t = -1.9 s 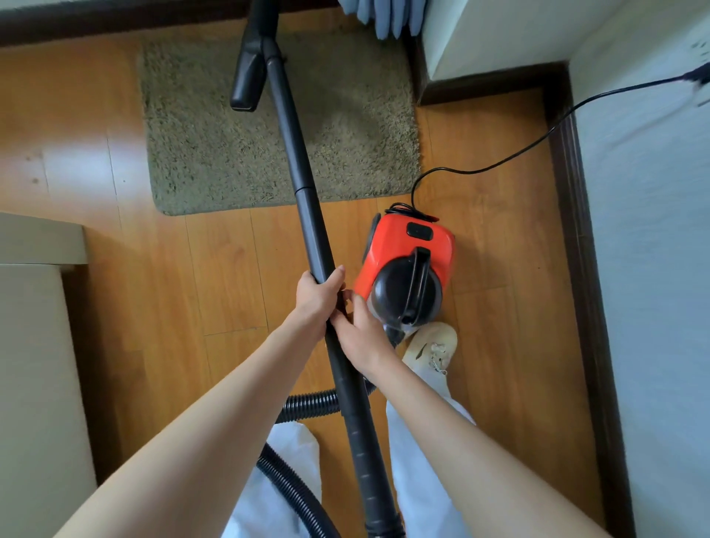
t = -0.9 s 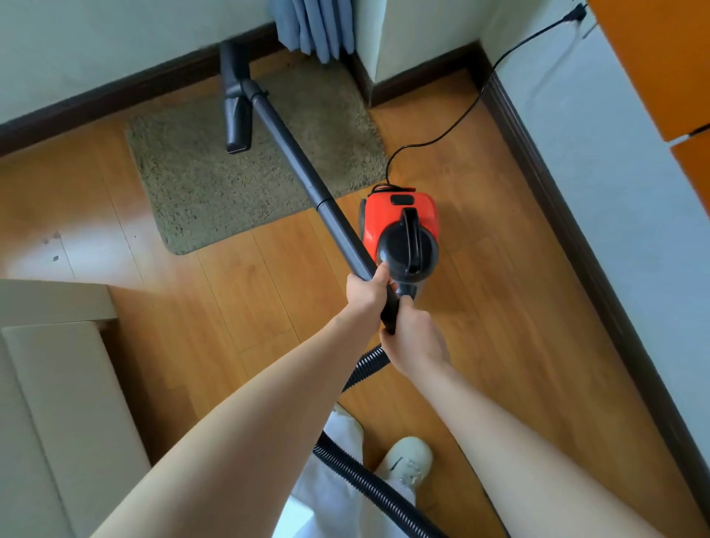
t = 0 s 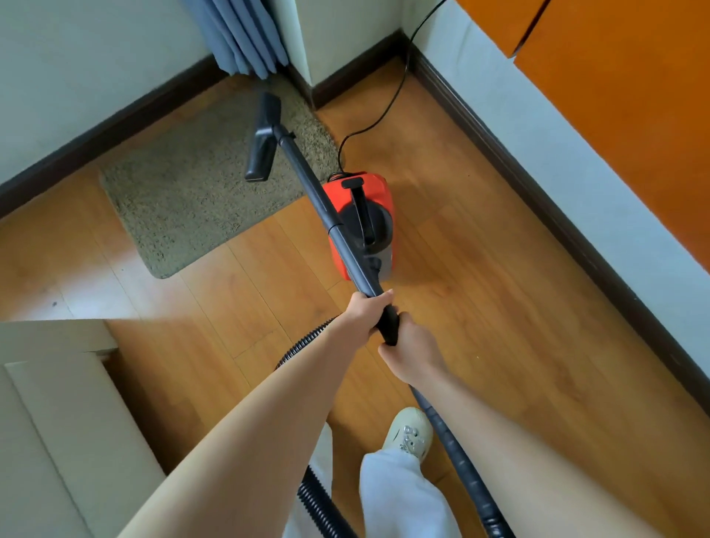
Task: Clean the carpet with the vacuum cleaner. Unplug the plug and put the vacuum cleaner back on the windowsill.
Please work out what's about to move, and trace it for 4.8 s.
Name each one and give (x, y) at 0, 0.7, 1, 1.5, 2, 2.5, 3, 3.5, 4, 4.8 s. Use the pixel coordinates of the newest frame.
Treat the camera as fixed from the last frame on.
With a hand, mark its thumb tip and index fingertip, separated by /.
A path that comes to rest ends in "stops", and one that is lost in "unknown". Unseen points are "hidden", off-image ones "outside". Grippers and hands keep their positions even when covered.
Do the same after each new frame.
black vacuum wand with floor nozzle: (335, 227) (299, 240) (298, 241) (308, 242) (321, 229) stops
left hand: (394, 294)/(387, 297) (341, 292)/(337, 299) (338, 289)/(334, 294) (337, 301)/(335, 297) (272, 337)/(277, 333) (283, 304)/(289, 299) (159, 251)/(166, 239) unknown
right hand: (387, 341)/(391, 328) (332, 327)/(337, 317) (329, 323)/(337, 311) (348, 324)/(359, 306) (373, 300)/(383, 285) (360, 292)/(363, 283) (294, 282)/(285, 266) unknown

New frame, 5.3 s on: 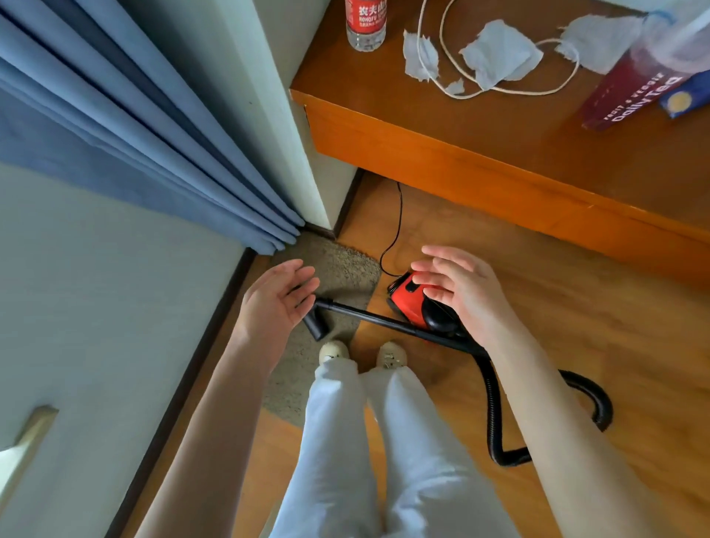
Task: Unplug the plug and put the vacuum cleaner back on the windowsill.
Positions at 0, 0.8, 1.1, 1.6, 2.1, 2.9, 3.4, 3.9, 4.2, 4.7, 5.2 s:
black power plug with cord: hidden (420, 134) (420, 134) (420, 134) (420, 134) (416, 150) (388, 203) (397, 220) (396, 236) (381, 251) (367, 259)
left hand: (291, 265)/(305, 258) (355, 224)/(359, 222) (374, 197)/(377, 196) (392, 174)/(393, 170) (394, 156)/(399, 155) (368, 165)/(377, 168) (363, 218)/(374, 222) (381, 253)/(386, 249) (394, 251)/(396, 237) (386, 255)/(389, 250) (372, 263)/(375, 258)
right hand: (434, 259)/(420, 247) (385, 230)/(382, 224) (399, 200)/(395, 195) (412, 174)/(411, 171) (419, 138)/(418, 140) (415, 154)/(410, 161) (386, 210)/(382, 216) (392, 228)/(388, 233) (394, 244)/(394, 249) (406, 248)/(406, 239) (416, 258)/(415, 264)

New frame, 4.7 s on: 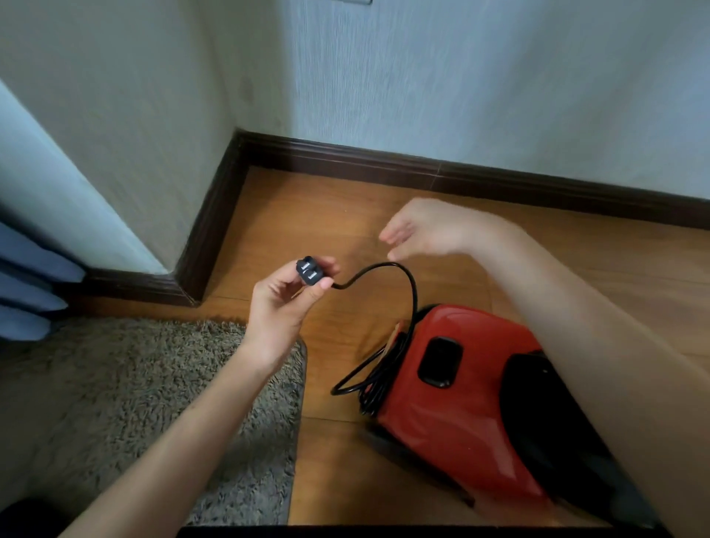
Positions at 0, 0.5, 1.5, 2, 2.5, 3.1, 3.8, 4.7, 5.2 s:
black power plug with cord: (311, 271) (271, 317) (274, 368) (286, 375) (304, 345) (355, 306) (374, 304) (407, 277) (391, 295)
left hand: (332, 284)/(337, 262) (291, 327)/(297, 306) (289, 389)/(297, 367) (315, 394)/(320, 371) (328, 363)/(332, 349) (336, 372)/(361, 364) (348, 421)/(361, 413) (376, 397)/(384, 373) (356, 405)/(364, 402)
right hand: (382, 258)/(374, 241) (403, 296)/(408, 309) (382, 324)/(385, 324) (370, 342)/(369, 333) (353, 363)/(337, 347) (348, 362)/(342, 373) (364, 346)/(362, 350) (417, 301)/(416, 298) (404, 309)/(410, 307)

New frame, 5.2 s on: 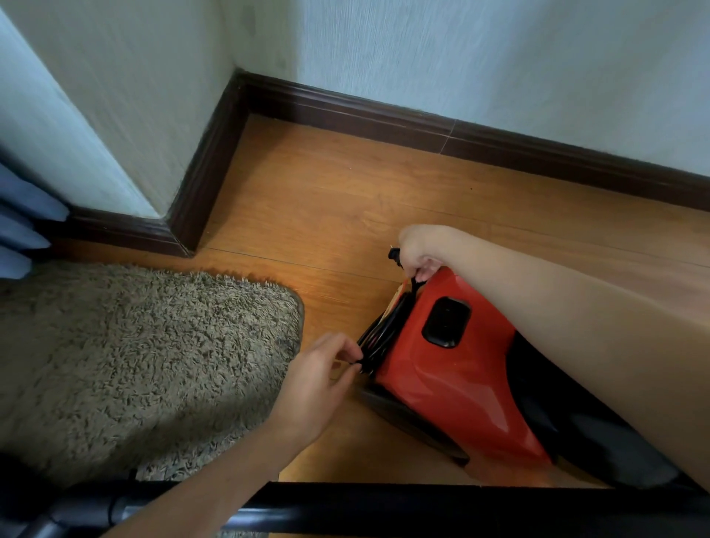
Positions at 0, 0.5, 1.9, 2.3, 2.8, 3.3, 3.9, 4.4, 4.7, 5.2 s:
black vacuum wand with floor nozzle: (483, 509) (483, 509) (483, 509) (483, 509) (483, 509) (450, 498) (480, 481) (704, 385) outside outside
black power plug with cord: (396, 255) (387, 276) (399, 285) (399, 285) (399, 285) (399, 285) (399, 285) hidden hidden hidden
left hand: (355, 362)/(364, 359) (358, 363)/(363, 362) (335, 354)/(347, 355) (343, 332)/(361, 331) (272, 363)/(290, 361) outside/(223, 460) (149, 469)/(161, 456) (274, 322)/(286, 312) (370, 226)/(382, 214) (418, 221)/(445, 196)
right hand: (409, 271)/(414, 270) (402, 281)/(401, 278) (377, 233)/(369, 239) (453, 229)/(434, 233) (416, 289)/(387, 292) (276, 511)/(266, 445) (342, 496)/(333, 479) (488, 389)/(475, 365) (585, 302)/(644, 287) (592, 297)/(584, 268)

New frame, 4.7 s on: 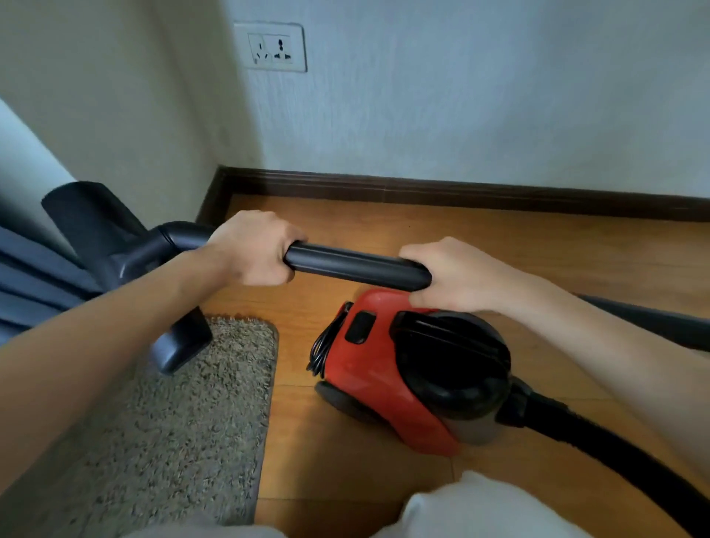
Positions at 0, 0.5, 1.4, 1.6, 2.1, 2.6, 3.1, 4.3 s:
black vacuum wand with floor nozzle: (510, 294) (540, 306) (493, 320) (499, 334) (514, 361) hidden hidden hidden
red and black vacuum cleaner body: (416, 368) (416, 368) (406, 352) (404, 366) (377, 452) hidden hidden hidden
left hand: (284, 271)/(284, 264) (324, 262)/(340, 245) (424, 301)/(438, 304) (419, 320)/(431, 326) (382, 398)/(394, 401) unknown
right hand: (402, 298)/(416, 285) (428, 295)/(440, 278) (425, 297)/(447, 291) (428, 309)/(455, 303) (420, 309)/(451, 300) unknown

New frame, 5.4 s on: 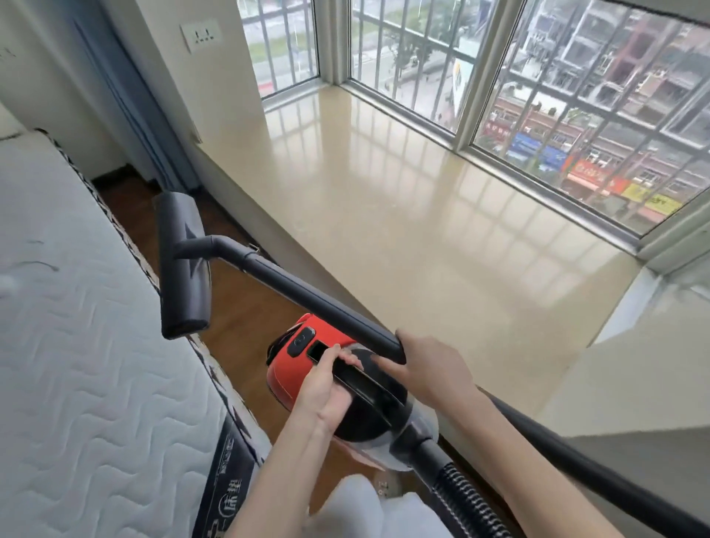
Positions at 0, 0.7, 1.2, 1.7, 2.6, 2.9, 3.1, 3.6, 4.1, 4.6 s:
black vacuum wand with floor nozzle: (433, 368) (361, 260) (322, 187) (328, 139) (348, 131) (354, 128) (356, 127) (357, 128) (360, 147) (358, 159)
red and black vacuum cleaner body: (349, 388) (291, 275) (258, 194) (273, 138) (298, 121) (303, 124) stops
left hand: (344, 344)/(346, 346) (296, 246)/(289, 243) (267, 173)/(260, 168) (280, 122)/(274, 118) (309, 109)/(305, 107) (310, 103)/(315, 114) (309, 104)/(311, 107) (307, 106)/(314, 114) (308, 111)/(311, 112) (309, 112)/(310, 111)
right hand: (373, 353)/(395, 350) (317, 252)/(334, 254) (287, 176)/(305, 183) (298, 128)/(314, 138) (327, 119)/(340, 127) (333, 119)/(345, 123) (334, 119)/(346, 120) (336, 120)/(348, 123) (336, 138)/(349, 144) (337, 154)/(347, 156)

